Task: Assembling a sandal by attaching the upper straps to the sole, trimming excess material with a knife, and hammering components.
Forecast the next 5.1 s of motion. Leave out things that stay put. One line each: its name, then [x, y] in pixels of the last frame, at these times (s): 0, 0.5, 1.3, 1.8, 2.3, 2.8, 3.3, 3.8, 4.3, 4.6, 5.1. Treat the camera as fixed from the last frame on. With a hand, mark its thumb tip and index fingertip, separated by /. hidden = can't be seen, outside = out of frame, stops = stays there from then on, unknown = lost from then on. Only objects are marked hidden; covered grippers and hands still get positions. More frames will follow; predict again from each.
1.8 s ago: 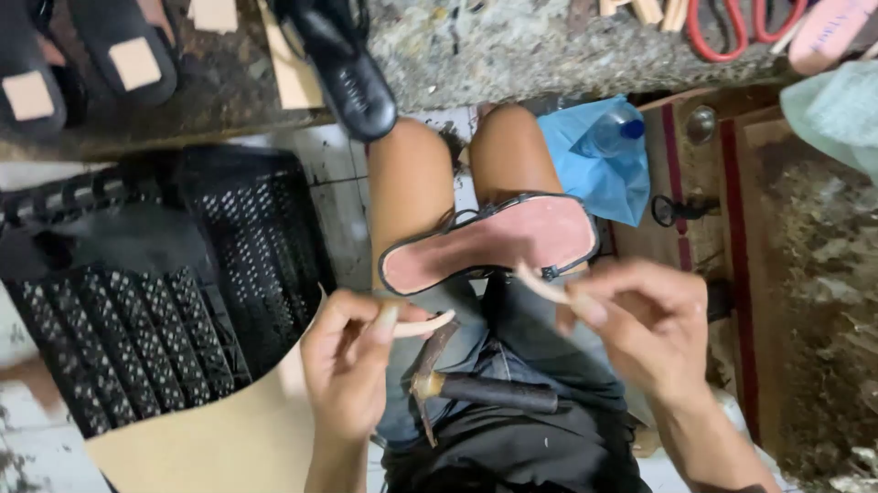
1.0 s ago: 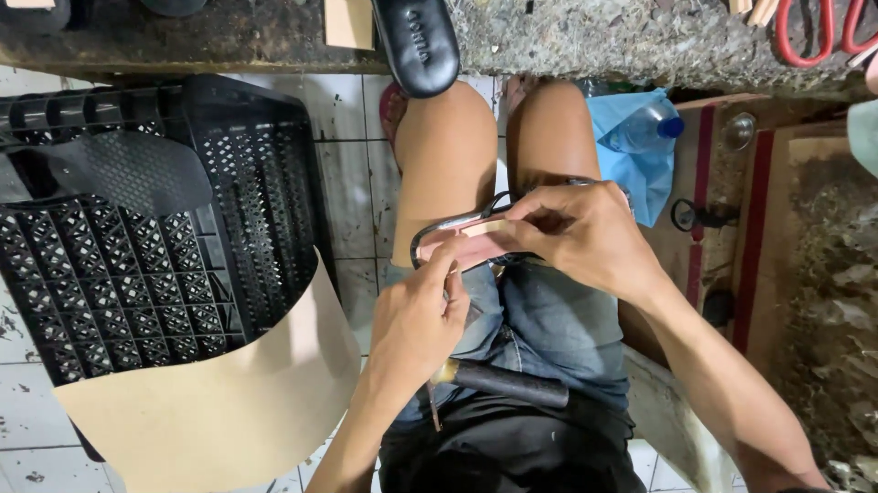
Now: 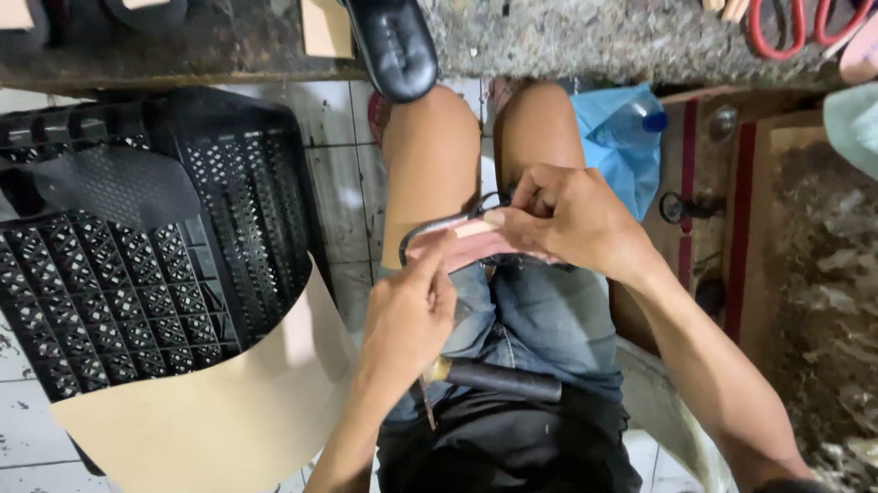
black strappy sandal with pink underside: [499, 240] [499, 240] [511, 221] [509, 216] [508, 224] [509, 222] [504, 223] [504, 299] [505, 351] [512, 341] [524, 358]
small beige strip: [475, 227] [475, 224] [475, 224] [475, 224] [475, 224] [475, 224] [475, 224] [539, 300] [527, 336] [541, 330] [562, 366]
small beige strip: hidden [487, 284] [471, 252] [475, 245] [484, 248] [476, 250] [482, 248] [515, 324] [498, 363] [504, 338] [524, 356]
left hand: [443, 279]/[459, 239] [467, 271]/[468, 251] [465, 256]/[445, 233] [459, 243]/[436, 226] [461, 254]/[422, 213] [448, 241]/[425, 210] [469, 246]/[432, 210] [497, 319]/[443, 250] [495, 336]/[482, 295] [525, 365]/[505, 327] [540, 360]/[511, 360]
right hand: [502, 221]/[520, 220] [495, 304]/[492, 289] [500, 250]/[496, 244] [501, 242]/[523, 225] [488, 245]/[500, 217] [500, 252]/[497, 249] [488, 244]/[493, 218] [519, 345]/[525, 274] [525, 355]/[528, 350] [531, 343]/[539, 348] [553, 332]/[564, 348]

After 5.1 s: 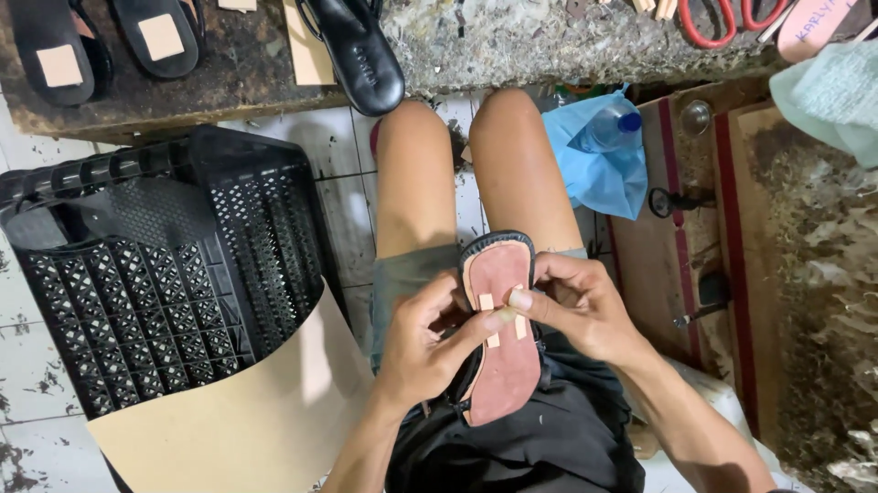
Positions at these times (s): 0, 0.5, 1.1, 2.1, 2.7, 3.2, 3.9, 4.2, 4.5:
black strappy sandal with pink underside: [501, 331] [506, 327] [517, 331] [608, 361] [656, 339] [591, 347] [527, 360] [515, 297] [534, 294]
small beige strip: [520, 320] [526, 312] [532, 295] [621, 338] [673, 332] [605, 327] [541, 333] hidden hidden
small beige strip: [488, 318] [495, 309] [497, 308] [593, 333] [646, 326] [576, 327] [511, 340] hidden hidden
black heeled outsole: hidden hidden hidden outside outside outside [642, 345] [571, 402] [564, 396]
left hand: [499, 316]/[475, 321] [518, 328]/[503, 301] [501, 326]/[491, 278] [600, 286]/[592, 287] [667, 278]/[655, 265] [580, 279]/[575, 278] [471, 276]/[498, 247] [483, 285]/[519, 252] [501, 309]/[539, 274]
right hand: [514, 295]/[529, 312] [521, 292]/[528, 305] [539, 319]/[526, 283] outside outside unknown

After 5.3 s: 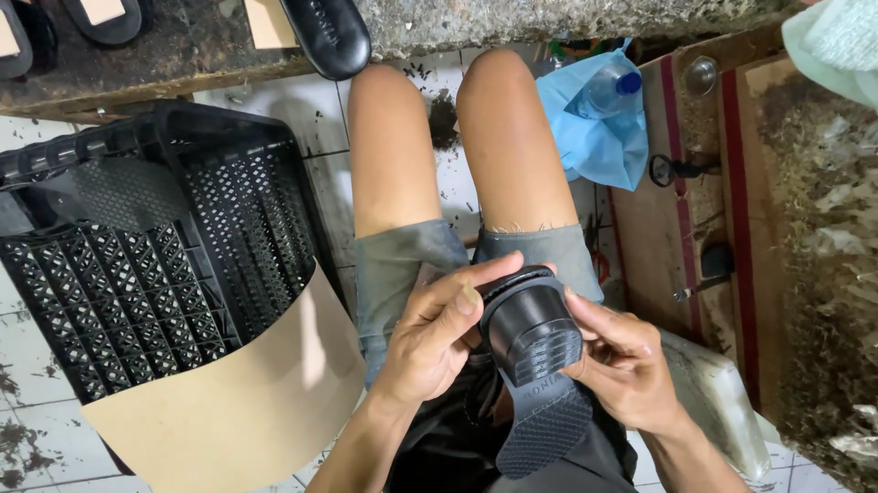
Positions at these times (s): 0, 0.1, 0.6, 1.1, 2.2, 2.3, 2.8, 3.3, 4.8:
black strappy sandal with pink underside: [508, 279] [507, 279] [513, 282] [522, 295] [507, 310] [512, 289] [539, 271] [549, 272] [558, 270]
black heeled outsole: [538, 375] [538, 375] [542, 377] [555, 386] [507, 364] [529, 339] [538, 303] [540, 298] [576, 286]
left hand: [473, 296]/[515, 260] [474, 299]/[518, 262] [478, 300]/[522, 266] [514, 353]/[531, 270] [439, 344]/[419, 283] [428, 337]/[400, 288] [522, 396]/[465, 307] [518, 389]/[474, 313] [540, 338]/[499, 340]
right hand: [558, 360]/[566, 293] [559, 360]/[567, 294] [557, 365]/[570, 294] [560, 369]/[575, 300] [564, 440]/[549, 322] [608, 401]/[593, 290] [604, 336]/[588, 283] [542, 309]/[560, 297] [584, 297]/[597, 272]

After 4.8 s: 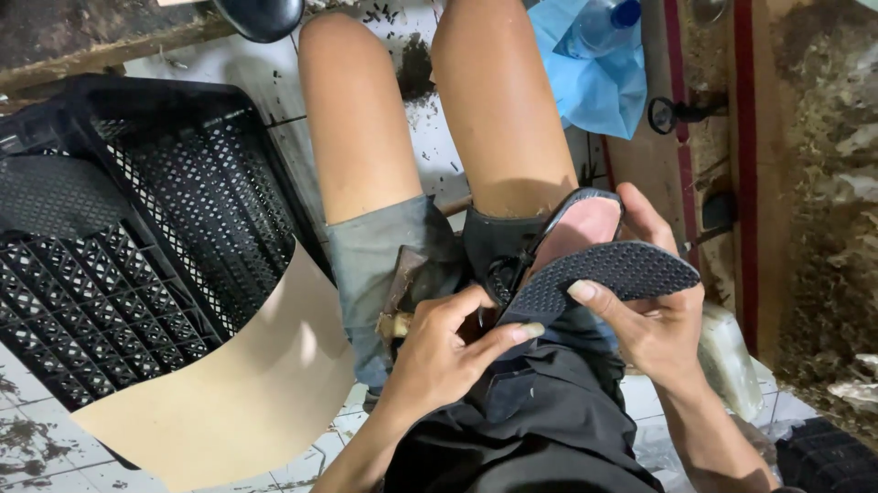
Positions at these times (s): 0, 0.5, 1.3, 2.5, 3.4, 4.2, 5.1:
black strappy sandal with pink underside: [549, 253] [523, 271] [513, 308] [525, 368] [519, 375] [488, 383] [433, 345]
black heeled outsole: [569, 285] [536, 310] [525, 355] [522, 390] [516, 395] [487, 391] [433, 348]
left hand: [531, 332]/[487, 334] [520, 341]/[487, 301] [479, 357]/[449, 318] [482, 390]/[476, 368] [481, 382]/[473, 379] [479, 353]/[478, 331] [399, 311]/[385, 332]
right hand: [579, 283]/[593, 254] [549, 311]/[566, 284] [532, 357]/[549, 327] [590, 350]/[606, 350] [583, 347]/[563, 317] [538, 310]/[525, 302] [473, 343]/[492, 313]

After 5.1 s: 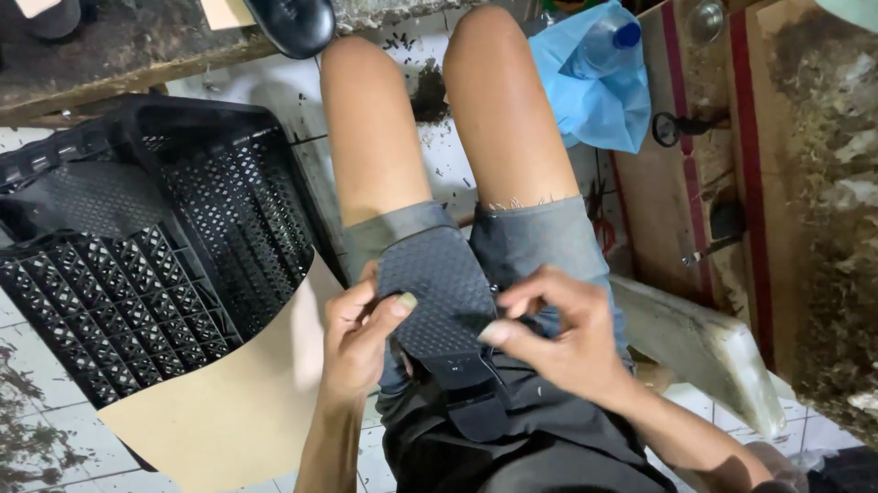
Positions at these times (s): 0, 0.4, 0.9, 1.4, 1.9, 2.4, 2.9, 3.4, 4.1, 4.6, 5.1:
black strappy sandal with pink underside: [446, 329] [448, 327] [481, 309] [443, 295] [453, 283] [466, 283] [469, 285] [530, 277] [457, 261] [470, 266] [533, 243]
black heeled outsole: [446, 331] [448, 330] [482, 312] [443, 293] [452, 280] [465, 281] [468, 284] [543, 277] [452, 261] [467, 259] [539, 239]
left hand: [415, 296]/[401, 316] [418, 302]/[422, 295] [444, 331]/[432, 294] [425, 321]/[395, 358] [442, 321]/[440, 331] [460, 316]/[427, 358] [463, 309]/[432, 345] [526, 379]/[452, 341] [454, 319]/[417, 354] [494, 345]/[450, 364] [527, 391]/[470, 289]
right hand: [484, 326]/[502, 299] [472, 314]/[492, 320] [524, 278]/[520, 291] [468, 369]/[500, 305] [476, 336]/[510, 316] [481, 334]/[531, 315] [507, 303]/[521, 310] [583, 265]/[586, 319] [564, 329]/[562, 307] [513, 349]/[537, 333] [558, 312]/[550, 311]

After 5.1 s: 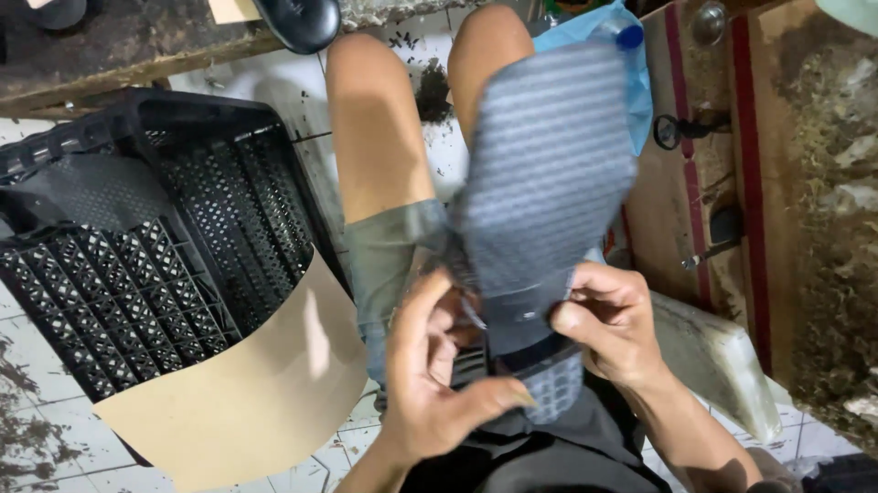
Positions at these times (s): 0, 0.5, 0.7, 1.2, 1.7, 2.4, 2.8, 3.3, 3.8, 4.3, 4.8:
black strappy sandal with pink underside: [532, 240] [573, 232] [574, 233] [498, 228] [610, 210] [606, 224] [375, 297] [421, 245] [418, 218] [421, 227] [410, 227]
black heeled outsole: [538, 236] [599, 230] [587, 227] [495, 221] [638, 215] [634, 223] [353, 313] [427, 256] [424, 233] [421, 241] [411, 238]
left hand: [524, 386]/[468, 284] [530, 362]/[509, 341] [497, 330]/[492, 363] [453, 316]/[425, 352] [567, 397]/[481, 313] [528, 350]/[503, 315] [464, 345]/[444, 298] [475, 311]/[439, 307] [491, 221]/[487, 185] [474, 227]/[489, 198] [462, 226]/[477, 196]
right hand: [556, 308]/[547, 308] [586, 317]/[560, 289] [572, 316]/[559, 304] [556, 393]/[554, 306] [578, 379]/[552, 272] [538, 383]/[547, 297] [495, 409]/[548, 301] [522, 299]/[539, 221] [522, 254]/[532, 180] [514, 252]/[515, 198] [509, 247]/[503, 202]

